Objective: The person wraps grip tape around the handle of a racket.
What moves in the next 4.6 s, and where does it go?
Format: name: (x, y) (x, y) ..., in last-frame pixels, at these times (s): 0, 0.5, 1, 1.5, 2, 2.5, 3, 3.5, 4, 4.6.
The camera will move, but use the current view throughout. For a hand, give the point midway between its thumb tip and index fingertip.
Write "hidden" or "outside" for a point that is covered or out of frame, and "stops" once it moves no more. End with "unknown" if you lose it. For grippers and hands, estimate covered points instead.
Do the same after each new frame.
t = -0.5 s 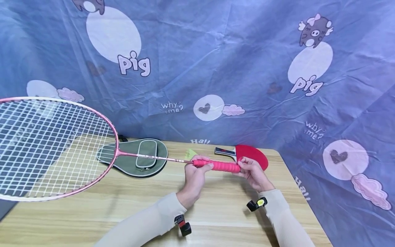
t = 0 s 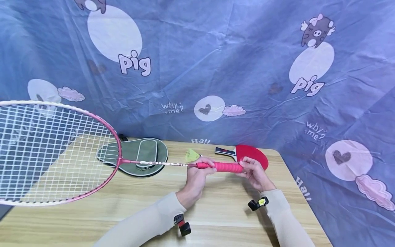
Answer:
pink and white badminton racket: (120, 161) (123, 154) (120, 166) (121, 169) (121, 165) (122, 160) (120, 156) (114, 162) (108, 164) (110, 156)
red grip tape: (221, 167) (221, 166) (224, 165) (224, 164) (223, 164) (223, 163) (223, 160) (216, 163) (214, 171) (211, 176)
left hand: (220, 168) (220, 161) (221, 166) (221, 167) (220, 166) (221, 165) (218, 158) (206, 162) (201, 169) (199, 174)
right hand: (247, 164) (247, 165) (251, 161) (251, 160) (246, 160) (245, 161) (248, 160) (242, 165) (237, 174) (233, 184)

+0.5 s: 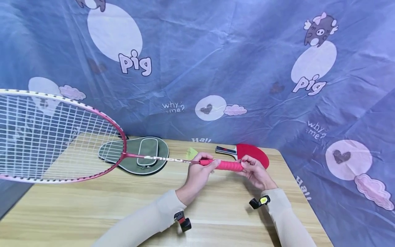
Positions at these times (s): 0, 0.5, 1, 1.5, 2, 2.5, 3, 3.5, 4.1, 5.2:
pink and white badminton racket: (125, 154) (122, 166) (123, 169) (122, 165) (123, 160) (121, 156) (115, 162) (110, 164) (111, 156) (139, 82)
red grip tape: (222, 165) (224, 165) (224, 164) (224, 163) (224, 163) (223, 160) (217, 163) (215, 171) (212, 176) (193, 182)
left hand: (221, 161) (222, 166) (222, 167) (221, 166) (222, 165) (219, 158) (206, 162) (202, 169) (200, 174) (194, 167)
right hand: (248, 164) (252, 161) (251, 160) (246, 160) (245, 160) (249, 160) (242, 165) (237, 174) (234, 183) (205, 203)

